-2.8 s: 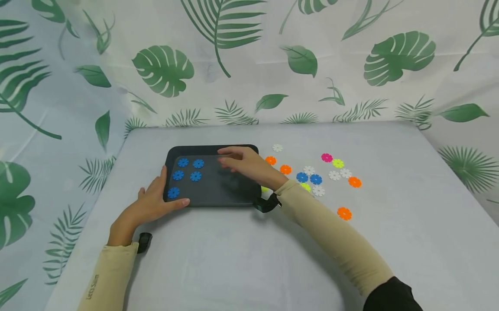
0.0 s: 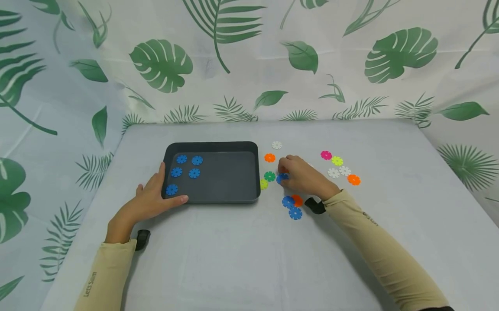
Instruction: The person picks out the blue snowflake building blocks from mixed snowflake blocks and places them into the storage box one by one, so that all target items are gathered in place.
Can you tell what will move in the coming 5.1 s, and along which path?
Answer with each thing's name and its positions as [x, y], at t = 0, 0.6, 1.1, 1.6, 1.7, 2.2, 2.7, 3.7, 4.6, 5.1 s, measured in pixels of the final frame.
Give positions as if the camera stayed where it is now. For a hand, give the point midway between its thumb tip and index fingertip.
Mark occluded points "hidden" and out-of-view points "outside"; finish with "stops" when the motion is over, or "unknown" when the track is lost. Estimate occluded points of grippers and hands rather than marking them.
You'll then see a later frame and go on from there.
blue snowflake block: [282, 178] [270, 170] [247, 169] [228, 167] [224, 166] [208, 171] [196, 177] [191, 188] stops
right hand: [288, 179] [278, 166] [257, 165] [239, 164] [236, 164] [219, 167] [208, 173] [203, 184] [203, 175] [223, 161]

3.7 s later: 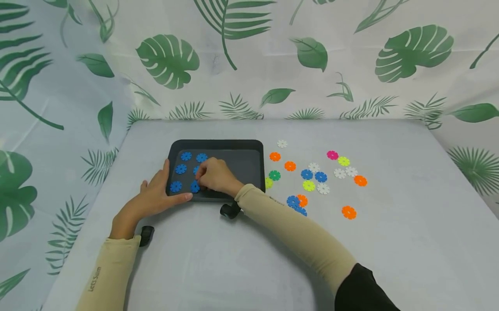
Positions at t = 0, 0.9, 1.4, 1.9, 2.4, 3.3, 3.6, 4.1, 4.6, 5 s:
right hand: [207, 182] [208, 173] [228, 159] [246, 155] [268, 149] [303, 163] [308, 168] [312, 172] stops

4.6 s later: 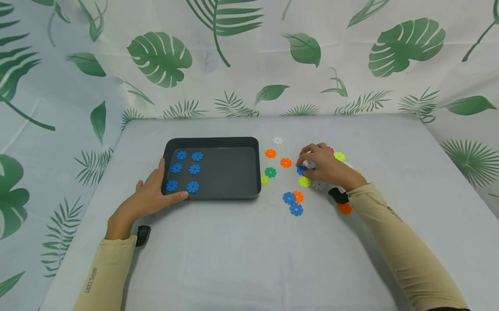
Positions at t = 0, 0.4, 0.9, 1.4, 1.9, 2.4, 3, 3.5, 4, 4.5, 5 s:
blue snowflake block: [302, 170] [303, 168] [298, 168] [280, 160] [267, 155] [247, 152] [230, 148] [215, 148] [211, 152] [214, 156] [214, 157]
right hand: [309, 171] [308, 171] [306, 165] [289, 157] [276, 150] [258, 148] [241, 144] [227, 144] [223, 148] [226, 152] [224, 152]

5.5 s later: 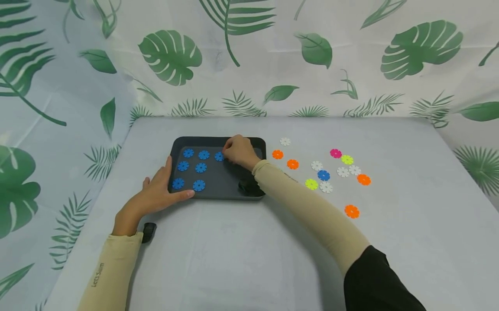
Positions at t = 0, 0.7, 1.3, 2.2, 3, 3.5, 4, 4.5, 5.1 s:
right hand: [232, 153] [235, 144] [254, 140] [289, 143] [316, 156] [325, 168] [328, 175] [328, 175] [331, 172]

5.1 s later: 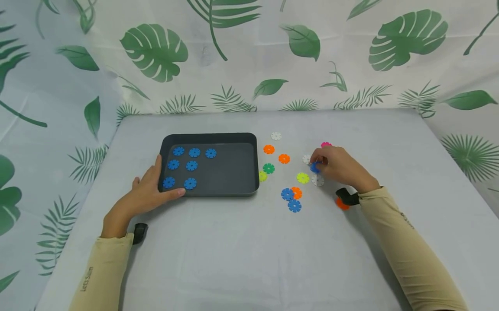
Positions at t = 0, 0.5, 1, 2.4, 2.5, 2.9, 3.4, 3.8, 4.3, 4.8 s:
blue snowflake block: [316, 167] [308, 161] [290, 158] [243, 150] [241, 149] [232, 149] [217, 149] [210, 155] [208, 163] [209, 165]
right hand: [322, 166] [316, 159] [300, 156] [255, 146] [252, 146] [244, 146] [229, 147] [221, 151] [219, 159] [219, 160]

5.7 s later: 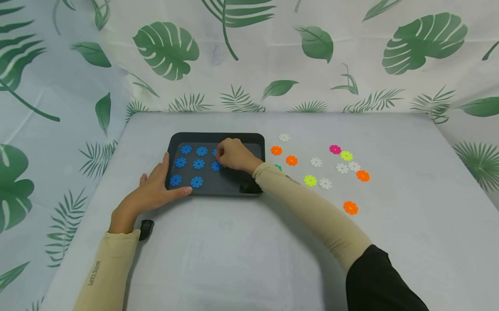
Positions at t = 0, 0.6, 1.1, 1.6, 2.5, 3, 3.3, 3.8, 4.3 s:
right hand: [227, 161] [223, 148] [238, 137] [248, 142] [275, 164] [290, 181] [295, 185] [300, 195] [300, 195]

